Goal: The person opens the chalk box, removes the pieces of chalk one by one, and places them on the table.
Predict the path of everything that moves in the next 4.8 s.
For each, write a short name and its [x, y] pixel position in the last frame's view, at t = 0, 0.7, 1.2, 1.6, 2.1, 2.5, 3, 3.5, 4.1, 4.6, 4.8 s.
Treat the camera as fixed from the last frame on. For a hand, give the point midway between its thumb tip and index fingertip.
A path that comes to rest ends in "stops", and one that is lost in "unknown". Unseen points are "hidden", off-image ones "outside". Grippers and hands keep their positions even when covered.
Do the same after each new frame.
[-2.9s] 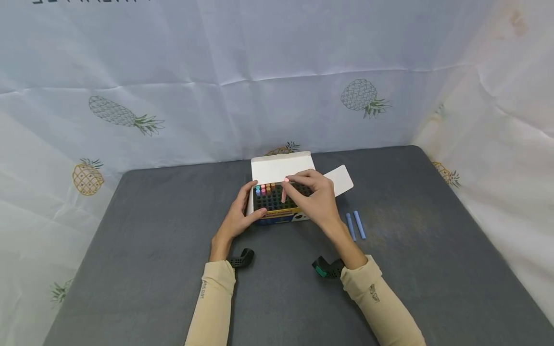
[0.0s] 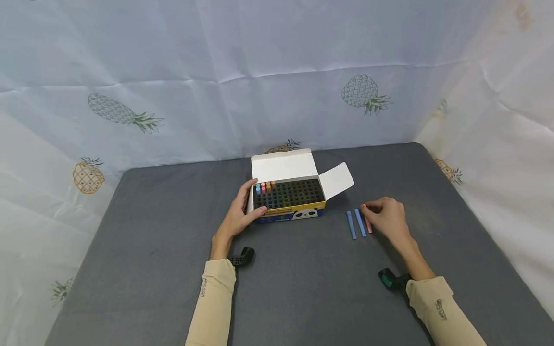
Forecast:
right hand: [365, 209] [365, 208] [370, 195] [365, 178] [328, 172] [292, 179] [272, 180] [271, 183] [272, 184] [271, 177] [270, 179]

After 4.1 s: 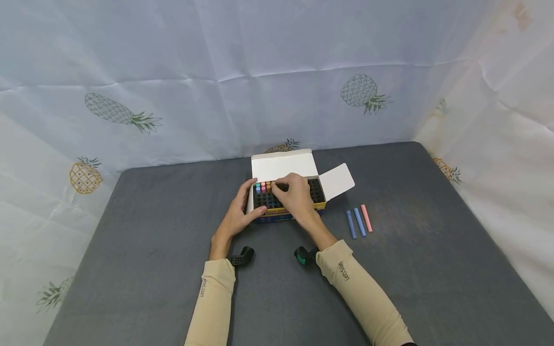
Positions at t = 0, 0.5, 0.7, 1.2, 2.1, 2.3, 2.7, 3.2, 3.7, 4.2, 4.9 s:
brown chalk stick: [274, 184] [272, 179] [272, 180] [272, 177] [286, 185] [293, 188] [317, 198] [361, 204] [377, 214] [375, 219] [375, 219]
right hand: [271, 184] [271, 177] [269, 179] [269, 173] [286, 178] [294, 181] [320, 192] [366, 199] [379, 207] [373, 207] [373, 207]

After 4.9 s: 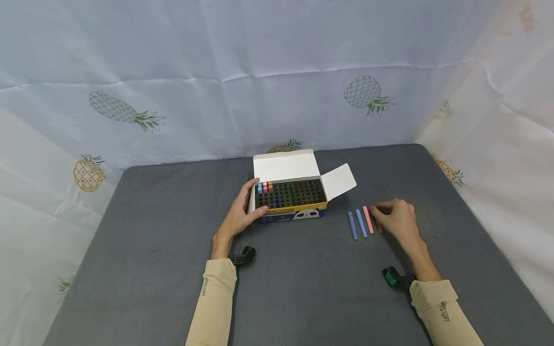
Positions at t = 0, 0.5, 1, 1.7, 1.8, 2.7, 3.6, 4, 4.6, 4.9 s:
brown chalk stick: [270, 187] [270, 187] [270, 187] [270, 187] [270, 187] [270, 187] [269, 182] [271, 181] [280, 186] [288, 189]
right hand: [375, 209] [377, 203] [369, 175] [285, 176] [279, 178] [268, 190] [268, 179] [269, 176] [281, 179] [290, 182]

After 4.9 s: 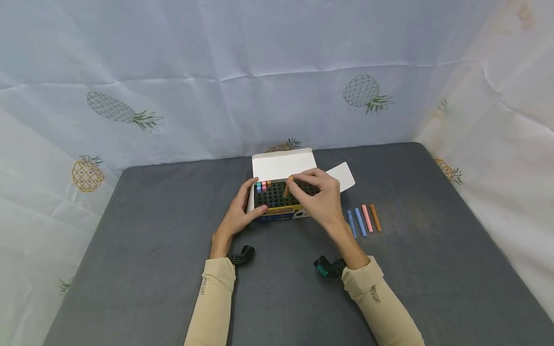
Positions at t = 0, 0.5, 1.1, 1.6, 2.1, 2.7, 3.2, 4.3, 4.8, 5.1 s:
brown chalk stick: [287, 188] [305, 197] [342, 207] [379, 212] [384, 217] stops
right hand: [289, 181] [308, 190] [348, 198] [381, 204] [387, 206] [386, 206] [385, 205] [366, 170] [307, 170] [278, 179]

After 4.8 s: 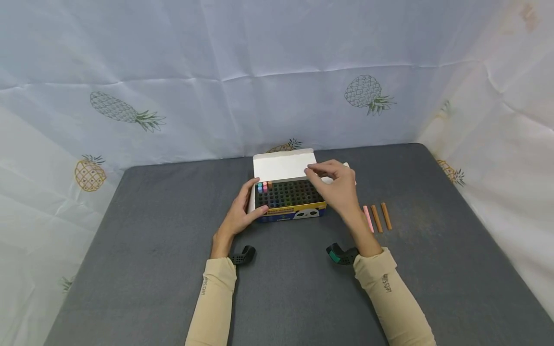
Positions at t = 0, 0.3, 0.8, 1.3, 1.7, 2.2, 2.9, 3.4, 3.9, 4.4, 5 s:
brown chalk stick: [270, 184] [270, 184] [270, 184] [270, 183] [269, 179] [269, 177] [290, 185] [308, 195] [336, 206] [380, 209] [397, 214]
right hand: [308, 170] [279, 179] [268, 185] [268, 184] [268, 174] [267, 170] [289, 176] [308, 188] [338, 201] [383, 201] [398, 207]

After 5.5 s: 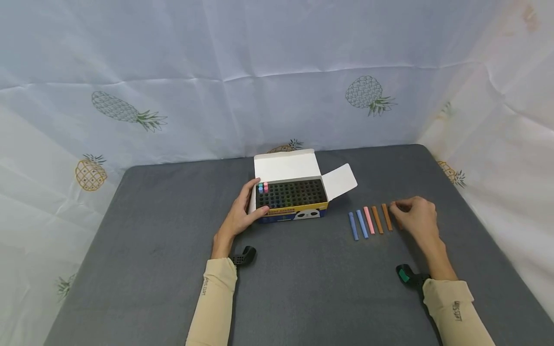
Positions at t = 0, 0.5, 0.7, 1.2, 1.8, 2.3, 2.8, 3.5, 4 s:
right hand: [397, 206] [396, 206] [396, 204] [393, 187] [379, 169] [324, 169] [272, 182] [265, 191] [263, 183]

